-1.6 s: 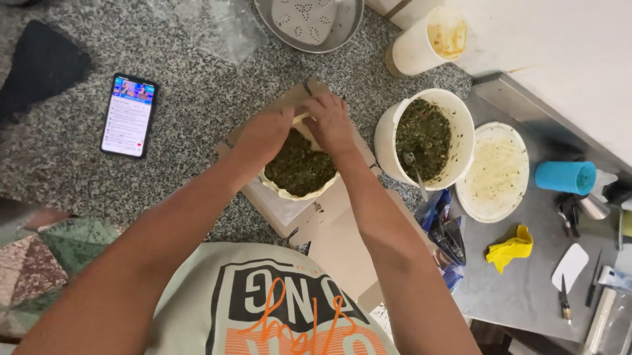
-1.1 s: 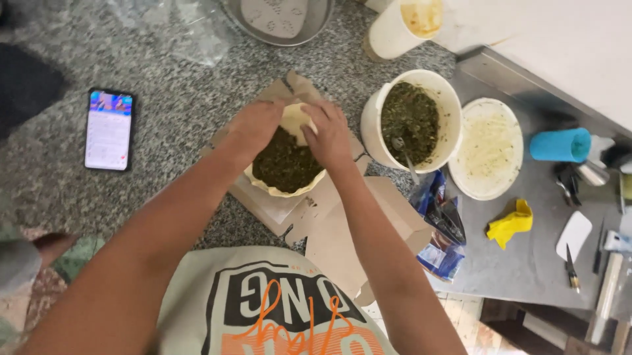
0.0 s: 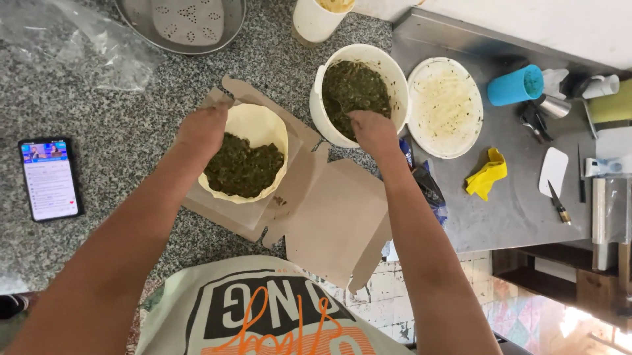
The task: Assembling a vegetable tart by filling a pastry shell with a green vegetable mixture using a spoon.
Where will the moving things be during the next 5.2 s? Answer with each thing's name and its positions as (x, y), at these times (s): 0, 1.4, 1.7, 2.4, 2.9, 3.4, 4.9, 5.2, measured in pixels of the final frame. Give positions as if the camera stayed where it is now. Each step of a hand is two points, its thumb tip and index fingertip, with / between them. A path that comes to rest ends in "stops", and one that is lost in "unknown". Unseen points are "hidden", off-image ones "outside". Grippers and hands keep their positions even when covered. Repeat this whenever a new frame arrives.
metal spoon: (348, 115) (267, 144) (260, 149) (250, 145) (372, 134) stops
left hand: (219, 127)/(219, 110) (217, 115)/(216, 114) (222, 114)/(220, 123) (219, 115)/(225, 114) (231, 117)/(232, 116) (232, 112)/(233, 121) (228, 115)/(219, 113) (238, 119)/(224, 120)
right hand: (356, 119)/(351, 114) (279, 161)/(271, 145) (276, 165)/(269, 160) (264, 163)/(258, 158) (369, 150)/(372, 139) (253, 113)/(248, 98) (232, 115)/(236, 115) (235, 118)/(236, 112)

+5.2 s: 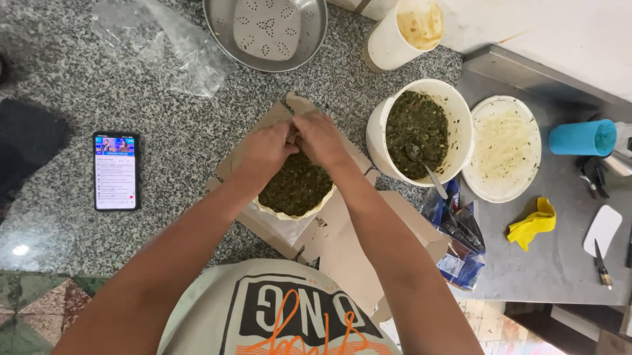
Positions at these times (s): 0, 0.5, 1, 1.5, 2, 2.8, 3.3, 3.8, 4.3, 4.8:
left hand: (298, 140)/(284, 140) (291, 135)/(284, 139) (295, 134)/(291, 136) (296, 136)/(298, 130) (302, 138)/(307, 124) (307, 140)/(310, 127) (317, 142)/(316, 136) (320, 140)/(327, 129) (327, 153)/(330, 143) (326, 147)/(319, 152)
right hand: (294, 139)/(297, 133) (310, 140)/(308, 132) (315, 141)/(313, 135) (317, 140)/(318, 139) (314, 141)/(317, 143) (313, 143)/(319, 131) (329, 150)/(332, 147) (325, 153)/(328, 149) (328, 145)/(337, 141) (426, 170)/(436, 171)

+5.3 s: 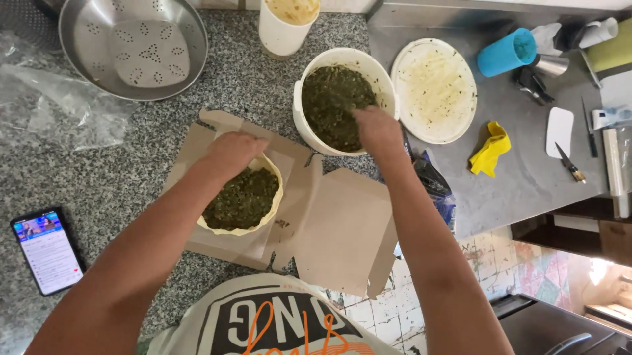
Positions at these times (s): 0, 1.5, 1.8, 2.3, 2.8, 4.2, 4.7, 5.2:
metal spoon: (355, 111) (280, 172) (280, 181) (272, 185) (256, 188) (264, 184) (357, 140) (356, 145)
left hand: (253, 149)/(250, 155) (246, 146)/(233, 154) (247, 147)/(235, 155) (247, 145)/(236, 157) (243, 152)/(225, 160) (226, 149)/(221, 157) (253, 149)/(253, 141) (262, 149)/(253, 157)
right hand: (360, 119)/(352, 115) (305, 190)/(296, 182) (297, 195)/(288, 187) (283, 202)/(276, 189) (262, 202)/(258, 188) (277, 209)/(267, 192) (365, 158)/(367, 144) (272, 170)/(274, 161)

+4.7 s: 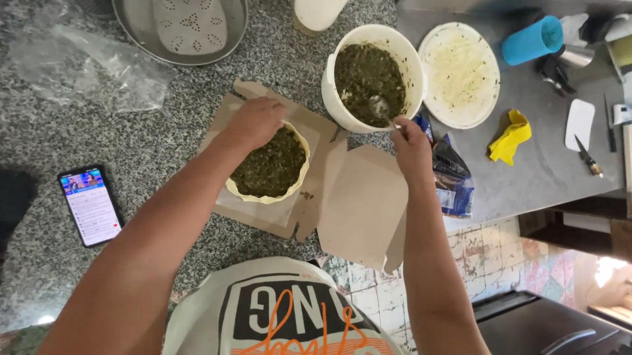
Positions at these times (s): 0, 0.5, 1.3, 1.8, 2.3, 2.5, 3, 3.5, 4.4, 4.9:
left hand: (285, 121)/(285, 113) (292, 121)/(285, 128) (297, 134)/(297, 136) (302, 131)/(289, 137) (306, 134)/(297, 142) (302, 136)/(290, 139) (307, 145)/(296, 149) (302, 137)/(304, 137) (299, 131)/(309, 125) (300, 133)/(317, 124)
right hand: (394, 134)/(396, 121) (301, 143)/(303, 135) (300, 144)/(301, 138) (305, 157)/(308, 151) (306, 159)/(309, 157) (306, 159)/(308, 156) (305, 157)/(310, 156) (302, 151)/(306, 141) (301, 140)/(303, 136) (308, 142)/(309, 133)

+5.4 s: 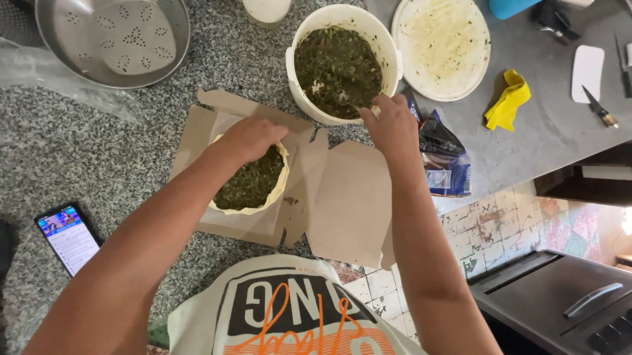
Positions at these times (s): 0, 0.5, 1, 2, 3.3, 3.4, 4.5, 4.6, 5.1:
metal spoon: (359, 107) (361, 109) (280, 179) (276, 167) (356, 110) stops
left hand: (273, 144)/(271, 144) (278, 132)/(280, 138) (235, 144)/(222, 139) (256, 122)/(244, 139) (286, 148)/(270, 146) (283, 145)/(275, 145) (211, 169)/(204, 158) (211, 170)/(202, 165) (179, 159)/(171, 155)
right hand: (361, 112)/(374, 105) (372, 127)/(370, 121) (297, 205)/(290, 188) (283, 189)/(281, 176) (340, 150)/(343, 138) (296, 163)/(305, 154) (284, 176)/(286, 161) (283, 177)/(286, 163) (377, 221)/(389, 205)

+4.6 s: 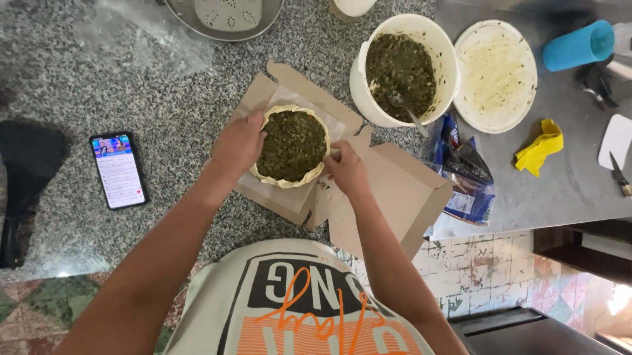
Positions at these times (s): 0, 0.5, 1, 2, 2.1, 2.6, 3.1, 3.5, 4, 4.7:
metal spoon: (410, 112) (410, 112) (410, 112) (410, 112) (410, 112) (424, 113) (366, 166) (309, 179) (316, 179) (314, 178)
pastry shell with green filling: (289, 146) (286, 163) stops
open cardboard pizza box: (333, 177) (337, 178) (336, 174) (336, 184) (337, 187) (334, 191) stops
left hand: (265, 135)/(258, 128) (241, 116)/(233, 111) (227, 133)/(221, 133) (221, 198)/(212, 188) (221, 198)/(211, 186) (222, 203)/(214, 195) stops
right hand: (328, 159)/(331, 148) (404, 222)/(419, 210) (403, 237)/(411, 228) (427, 212)/(446, 196) (424, 170)/(444, 153) (439, 119)/(436, 105) (388, 175)/(382, 161) (323, 178)/(318, 174) (332, 163)/(326, 166) (331, 164)/(327, 164)

